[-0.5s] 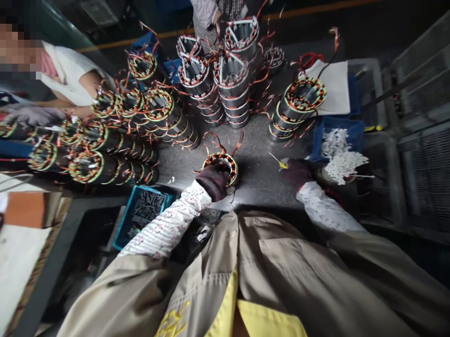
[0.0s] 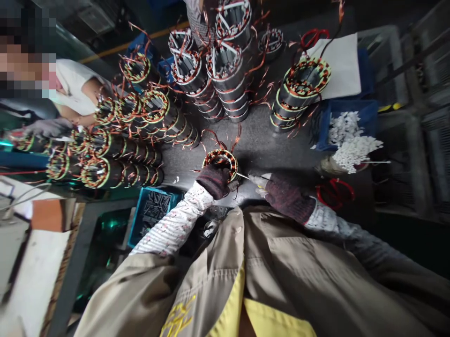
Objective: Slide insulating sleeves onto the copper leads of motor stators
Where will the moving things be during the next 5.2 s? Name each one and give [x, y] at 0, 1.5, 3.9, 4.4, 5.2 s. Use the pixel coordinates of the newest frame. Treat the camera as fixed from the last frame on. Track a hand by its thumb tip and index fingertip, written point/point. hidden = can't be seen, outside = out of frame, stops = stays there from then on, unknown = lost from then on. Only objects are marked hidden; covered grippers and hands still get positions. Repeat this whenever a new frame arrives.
left hand: [234, 183]/[226, 174] [230, 182]/[223, 168] [229, 182]/[223, 172] [229, 184]/[226, 172] [161, 201]/[163, 199]
right hand: [265, 192]/[258, 186] [256, 189]/[249, 184] [255, 182]/[254, 180] [253, 178]/[249, 178] [222, 180]/[228, 173]

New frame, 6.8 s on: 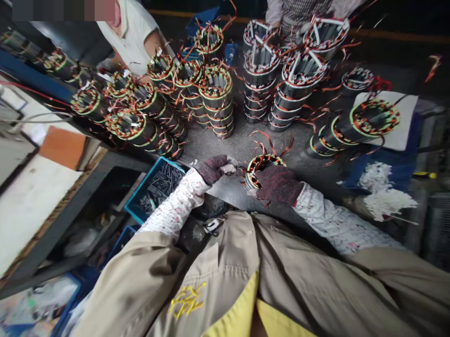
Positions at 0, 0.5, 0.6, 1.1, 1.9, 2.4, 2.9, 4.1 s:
left hand: [238, 167]/[235, 169] [243, 180]/[249, 175] [246, 181]/[253, 176] [236, 169]/[230, 165] [242, 170]/[240, 168] unknown
right hand: [254, 191]/[260, 180] [258, 190]/[260, 181] [261, 191]/[261, 182] [258, 193]/[264, 179] [260, 192]/[266, 181] [266, 189]/[268, 181] [266, 188]/[267, 184] [257, 196]/[255, 184]

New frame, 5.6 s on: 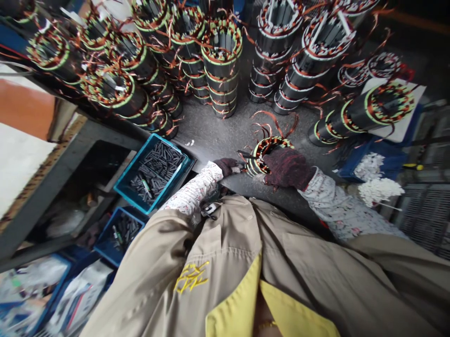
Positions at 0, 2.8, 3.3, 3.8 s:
right hand: [263, 177]/[265, 165] [277, 158]/[278, 160] [273, 158]/[277, 162] [270, 161]/[264, 161]

